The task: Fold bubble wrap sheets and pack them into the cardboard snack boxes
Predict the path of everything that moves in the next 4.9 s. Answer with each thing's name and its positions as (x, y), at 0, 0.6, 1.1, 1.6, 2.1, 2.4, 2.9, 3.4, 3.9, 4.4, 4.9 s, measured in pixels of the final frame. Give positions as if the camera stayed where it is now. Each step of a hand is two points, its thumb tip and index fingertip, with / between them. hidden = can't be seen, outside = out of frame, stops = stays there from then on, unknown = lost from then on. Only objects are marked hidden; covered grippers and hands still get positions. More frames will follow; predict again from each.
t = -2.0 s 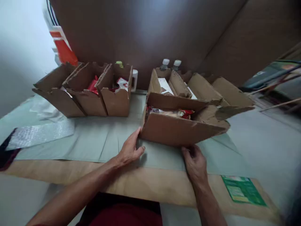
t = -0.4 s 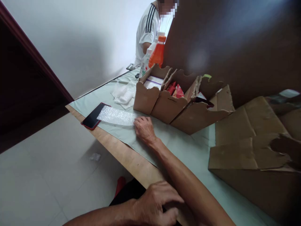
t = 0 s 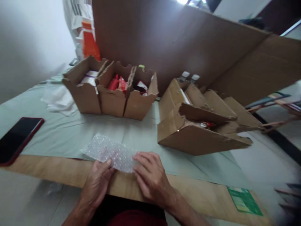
narrow bubble wrap sheet: (112, 153) (154, 156) (150, 154) (151, 147) (149, 147) (151, 145) (151, 150) (150, 153) (151, 164) (171, 184) (286, 143)
left hand: (112, 156)/(110, 146) (134, 150)/(130, 136) (135, 186)/(149, 173) unknown
right hand: (139, 171)/(133, 169) (158, 193)/(155, 179) (155, 179)/(149, 174) (154, 176)/(154, 158) (159, 169)/(155, 163) (157, 167)/(149, 162) (157, 170)/(152, 164) (156, 163)/(152, 157) (155, 166)/(151, 164) (170, 184)/(166, 180) outside

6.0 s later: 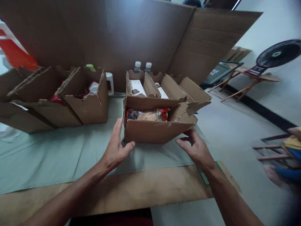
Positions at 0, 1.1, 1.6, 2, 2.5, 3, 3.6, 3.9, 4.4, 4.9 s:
cardboard box with rice cracker pack: (158, 121) (120, 125) (123, 141) (124, 130) (119, 115) (109, 94) stops
cardboard box with maroon and white pouch: (86, 97) (86, 97) (86, 97) (86, 97) (86, 97) (86, 97) (86, 97) (84, 96) (81, 146) (119, 150)
left hand: (133, 140)/(123, 116) (87, 163)/(73, 135) (93, 138)/(85, 118) (115, 160)/(108, 134) (109, 141)/(107, 121) (107, 130)/(110, 125) (107, 176)/(115, 159) (91, 176)/(98, 165) (61, 164)/(47, 152) (83, 176)/(82, 156)
right hand: (175, 137)/(178, 126) (141, 155)/(147, 145) (144, 180)/(150, 164) (135, 157)/(140, 155) (131, 139)/(132, 135) (131, 143)/(129, 141) (116, 133)/(113, 129) (90, 102)/(87, 93) (102, 171)/(99, 174) (139, 185)/(141, 166)

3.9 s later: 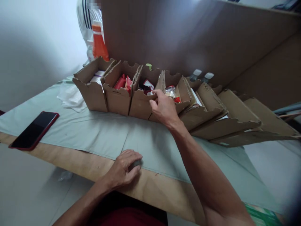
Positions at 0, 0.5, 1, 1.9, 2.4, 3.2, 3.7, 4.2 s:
cardboard box with maroon and white pouch: (147, 94) (152, 141) (170, 155) (187, 127) stops
wide bubble wrap sheet: (71, 98) (71, 98) (71, 98) (71, 98) (69, 94) (128, 160) (133, 161) (134, 160)
left hand: (137, 167)/(144, 160) (118, 147)/(110, 133) (134, 165)/(133, 146) (106, 138)/(111, 132) (73, 99)/(73, 103) (122, 186)/(131, 183) (112, 156)/(115, 146) (110, 156)/(115, 147)
right hand: (152, 101)/(150, 92) (179, 173)/(173, 175) (191, 199)/(189, 180) unknown

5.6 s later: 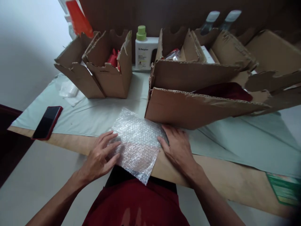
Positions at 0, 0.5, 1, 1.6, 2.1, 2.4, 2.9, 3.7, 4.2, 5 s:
wide bubble wrap sheet: (136, 143) (135, 150) (134, 155) (133, 135) (132, 138) (128, 147) (127, 146) (128, 146) (125, 144) (126, 141)
left hand: (116, 150)/(121, 142) (120, 169)/(128, 157) (114, 162)/(120, 159) (115, 135)/(114, 136) (114, 135)/(113, 136) (117, 127)/(120, 118) (125, 173)/(133, 164) (124, 153)/(127, 150) (126, 156)/(127, 147) (127, 150)/(129, 141)
right hand: (161, 135)/(160, 127) (165, 152)/(163, 143) (161, 183)/(159, 152) (153, 136)/(156, 128) (153, 135)/(153, 136) (150, 159)/(151, 138) (143, 158)/(139, 153) (140, 151)/(136, 143) (139, 158)/(132, 156) (140, 146)/(136, 140)

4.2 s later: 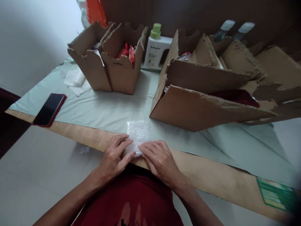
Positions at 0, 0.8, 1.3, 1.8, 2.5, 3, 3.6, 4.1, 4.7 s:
cardboard box with maroon and white pouch: (209, 97) (209, 97) (209, 97) (209, 97) (216, 99) (209, 97) (206, 98) (206, 97) (200, 99)
wide bubble wrap sheet: (139, 137) (142, 137) (152, 149) (162, 164) outside (235, 109) (199, 108) (183, 112) (188, 107)
left hand: (132, 150)/(134, 141) (135, 144)/(136, 136) (149, 155)/(153, 147) (165, 180)/(165, 172) (172, 103)/(181, 104) (168, 105)/(178, 106) (169, 105)/(178, 107) (168, 106)/(177, 107) (169, 106)/(181, 104)
right hand: (145, 154)/(137, 150) (147, 142)/(143, 136) (153, 161)/(153, 134) (175, 170)/(172, 157) outside (253, 101)/(253, 97) (215, 98)/(207, 101) (201, 108)/(200, 112) (213, 103)/(196, 101)

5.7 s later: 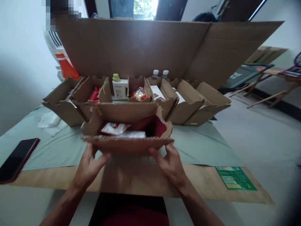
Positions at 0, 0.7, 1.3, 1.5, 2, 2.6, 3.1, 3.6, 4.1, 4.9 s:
cardboard box with maroon and white pouch: (128, 132) (116, 141) (100, 131) (101, 129) (101, 126) (108, 119) (116, 101) (116, 100) (112, 99) (112, 99)
cardboard box with red snack packets: (92, 96) (92, 96) (92, 96) (92, 96) (92, 96) (92, 96) (92, 96) (92, 96) (92, 96) (86, 105)
left hand: (110, 151)/(105, 138) (108, 168)/(94, 150) (113, 178)/(97, 161) (113, 176)/(102, 158) (111, 171)/(100, 155) (117, 163)/(109, 144) (125, 135)/(122, 118) (128, 138)/(125, 122) (113, 154)/(119, 145) (81, 131)/(81, 128)
right hand: (152, 150)/(149, 143) (143, 139)/(141, 124) (127, 118)/(128, 109) (128, 117)/(128, 108) (127, 116)/(128, 108) (129, 115)/(126, 108) (131, 121)/(130, 119) (129, 123)/(128, 121) (122, 128)/(121, 121) (91, 110)/(89, 111)

